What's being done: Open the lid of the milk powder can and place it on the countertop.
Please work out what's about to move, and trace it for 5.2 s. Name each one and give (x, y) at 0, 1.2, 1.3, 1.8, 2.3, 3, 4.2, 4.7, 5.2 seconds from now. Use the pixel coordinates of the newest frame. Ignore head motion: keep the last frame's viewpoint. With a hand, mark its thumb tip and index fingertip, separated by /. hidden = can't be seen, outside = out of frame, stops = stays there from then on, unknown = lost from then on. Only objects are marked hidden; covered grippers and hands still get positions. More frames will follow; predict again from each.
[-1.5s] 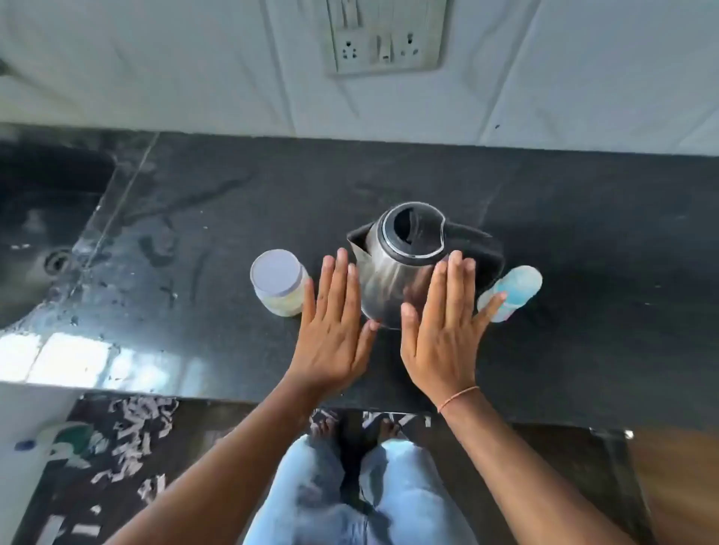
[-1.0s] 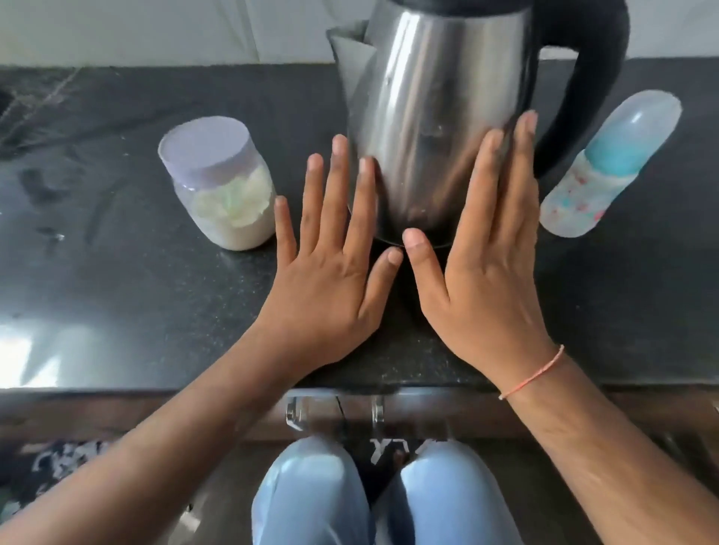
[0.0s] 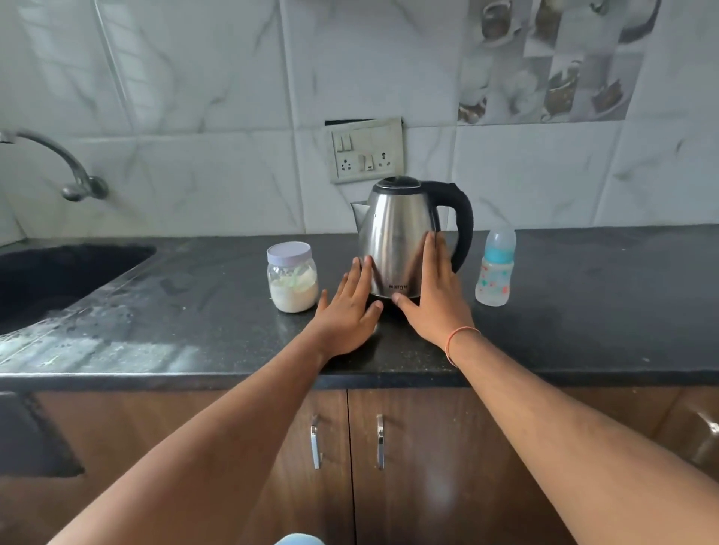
clear milk powder jar: (293, 285) (320, 287) (331, 289) (365, 300) (381, 305) stops
lavender jar lid: (289, 253) (315, 256) (326, 259) (363, 267) (373, 268) (370, 266) stops
left hand: (379, 300)/(369, 255) (347, 307)/(310, 274) (362, 312)/(321, 278) (394, 328)/(344, 295) (404, 332)/(375, 279) (405, 326)/(383, 296) (409, 335)/(381, 287) stops
right hand: (395, 294)/(433, 232) (402, 287)/(422, 258) (402, 286)/(422, 258) (399, 289)/(419, 259) (370, 248)/(380, 249) (350, 283)/(380, 275) (363, 282)/(346, 235) (366, 277)/(346, 237) (362, 277)/(342, 237)

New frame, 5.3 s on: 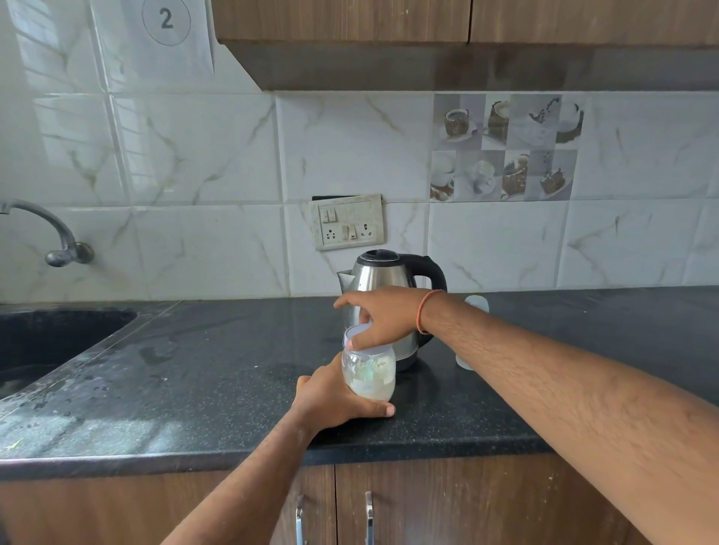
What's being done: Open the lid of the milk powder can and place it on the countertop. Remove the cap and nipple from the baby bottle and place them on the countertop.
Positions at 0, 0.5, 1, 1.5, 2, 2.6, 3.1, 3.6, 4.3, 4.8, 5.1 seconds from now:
clear milk powder jar: (370, 374) (370, 374) (369, 373) (368, 367) (368, 366) (369, 365) (368, 363) (326, 359) (296, 358) stops
lavender jar lid: (361, 335) (361, 337) (368, 333) (448, 369) (524, 384) (525, 361) stops
patterned baby bottle: (463, 361) (463, 361) (463, 361) (463, 361) (463, 361) (463, 361) (451, 364) (431, 384) (428, 388) (419, 376) (409, 381)
clear bottle cap: (477, 302) (477, 302) (477, 302) (477, 302) (477, 302) (477, 302) (445, 318) (416, 331) (410, 334) stops
bottle nipple with blue ring: (475, 320) (475, 320) (475, 320) (475, 320) (475, 320) (475, 320) (444, 331) (415, 345) (409, 350) stops
small mint green spoon: hidden hidden hidden (377, 341) (374, 342) (375, 340) (375, 340) (333, 336) (317, 334) (305, 332) (305, 332)
left hand: (397, 405)/(368, 353) (397, 406)/(368, 356) (398, 406)/(367, 358) (397, 406)/(368, 354) (398, 406)/(367, 352) (397, 405)/(368, 352) (395, 401)/(357, 347) (355, 394)/(322, 348) (398, 372)/(369, 308) (421, 389)/(406, 365) (420, 393)/(407, 370)
right hand: (347, 344)/(334, 304) (356, 353)/(333, 312) (364, 347)/(348, 314) (436, 379)/(442, 339) (506, 395)/(516, 345) (480, 349)/(501, 322) (430, 362)/(450, 350) (402, 386)/(418, 361) (393, 395)/(407, 362) (392, 407)/(411, 336) (403, 365)/(418, 330)

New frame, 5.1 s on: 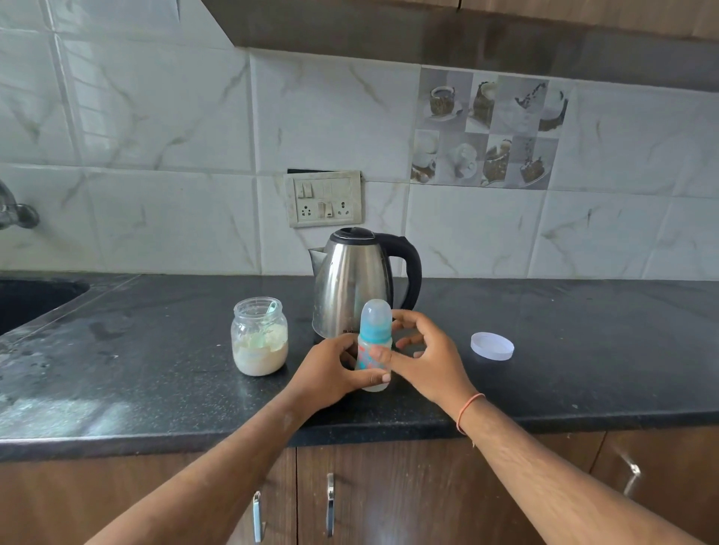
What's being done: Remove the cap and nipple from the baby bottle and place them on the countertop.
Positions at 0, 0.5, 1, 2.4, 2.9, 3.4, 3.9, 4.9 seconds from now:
clear bottle cap: (376, 315) (377, 313) (401, 279) (440, 327) stops
right hand: (372, 347)/(390, 312) (367, 321)/(379, 288) (399, 279)/(394, 261) (407, 311)/(416, 289) (366, 329)/(380, 309) (370, 332)/(386, 299) (374, 337)/(382, 299) (378, 334)/(383, 302)

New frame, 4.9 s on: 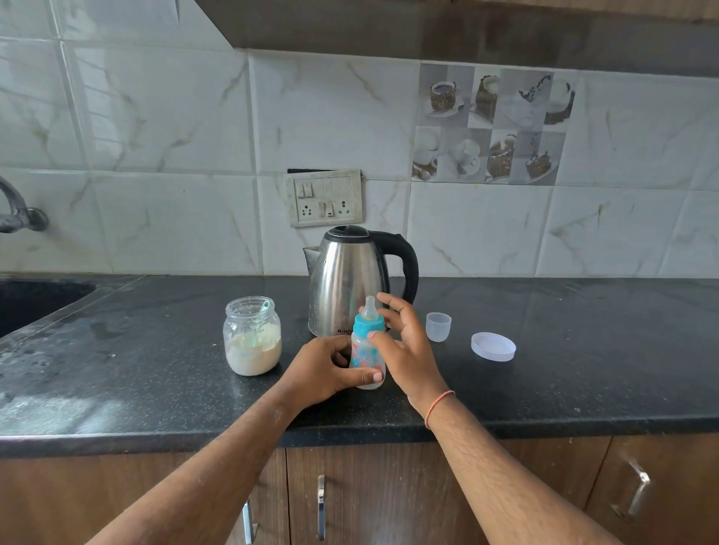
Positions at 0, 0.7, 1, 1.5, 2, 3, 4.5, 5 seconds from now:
patterned baby bottle: (367, 361) (368, 361) (367, 360) (367, 361) (367, 361) (367, 356) (362, 346) (360, 353)
bottle nipple with blue ring: (368, 321) (369, 320) (369, 321) (369, 321) (369, 320) (449, 294) (436, 317) (436, 317)
left hand: (385, 372)/(372, 357) (386, 371)/(373, 356) (385, 372)/(372, 357) (385, 372)/(372, 357) (385, 373)/(371, 358) (381, 374)/(370, 355) (370, 374)/(360, 348) (324, 355)/(273, 286)
right hand: (370, 333)/(376, 300) (367, 332)/(374, 300) (375, 336)/(376, 300) (365, 330)/(380, 297) (361, 335)/(370, 314) (440, 296)/(452, 284) (352, 362)/(367, 317) (348, 367)/(368, 318)

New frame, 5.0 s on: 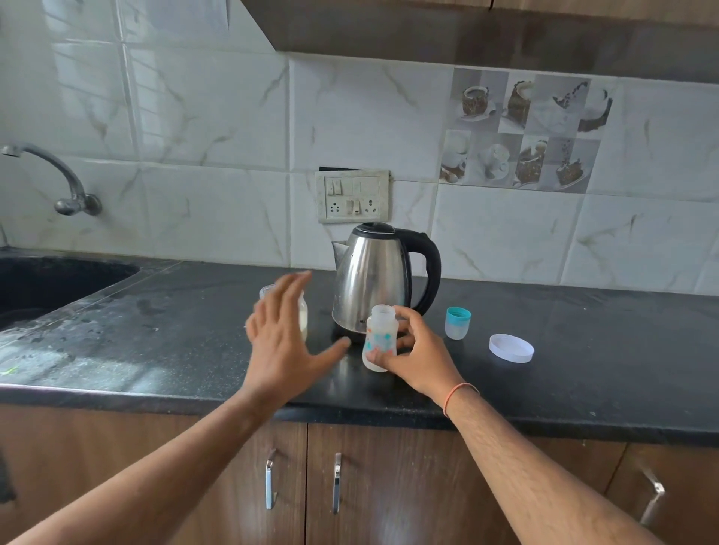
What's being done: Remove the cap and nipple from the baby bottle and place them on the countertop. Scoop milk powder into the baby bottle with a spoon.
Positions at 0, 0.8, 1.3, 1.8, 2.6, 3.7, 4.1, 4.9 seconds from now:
clear milk powder jar: (294, 315) (296, 320) (303, 328) (304, 329) (296, 328) (304, 323) stops
small mint green spoon: hidden (319, 318) (322, 340) (313, 320) hidden (324, 301) (378, 290) (397, 297)
left hand: (347, 340)/(304, 273) (319, 355)/(299, 300) (318, 363)/(310, 304) (318, 361)/(306, 299) (322, 357)/(305, 299) (328, 358)/(305, 300) (328, 355)/(303, 306) (327, 353)/(301, 307)
right hand: (368, 354)/(389, 310) (324, 309)/(321, 301) (321, 331)/(333, 334) (313, 313)/(329, 316) (297, 318)/(316, 332) (346, 286)/(345, 306) (399, 281)/(397, 297) (414, 280)/(416, 297)

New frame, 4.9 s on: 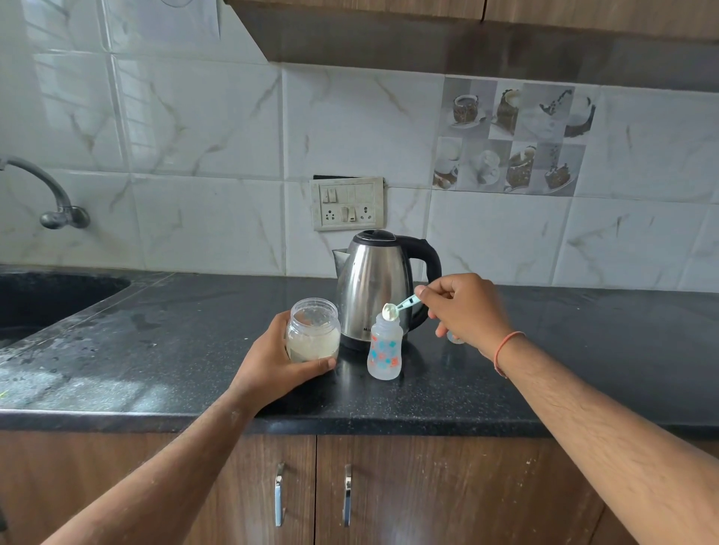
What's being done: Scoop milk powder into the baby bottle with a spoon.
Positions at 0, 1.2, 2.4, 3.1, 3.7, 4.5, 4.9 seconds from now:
small mint green spoon: (403, 305) (389, 317) (388, 288) (352, 307) (319, 325) (365, 294) (407, 303)
right hand: (419, 287)/(422, 304) (392, 307)/(400, 310) (411, 281)/(408, 295) (312, 324)/(321, 328) (329, 304)/(335, 323) (387, 283)/(388, 300) (428, 291)/(427, 305)

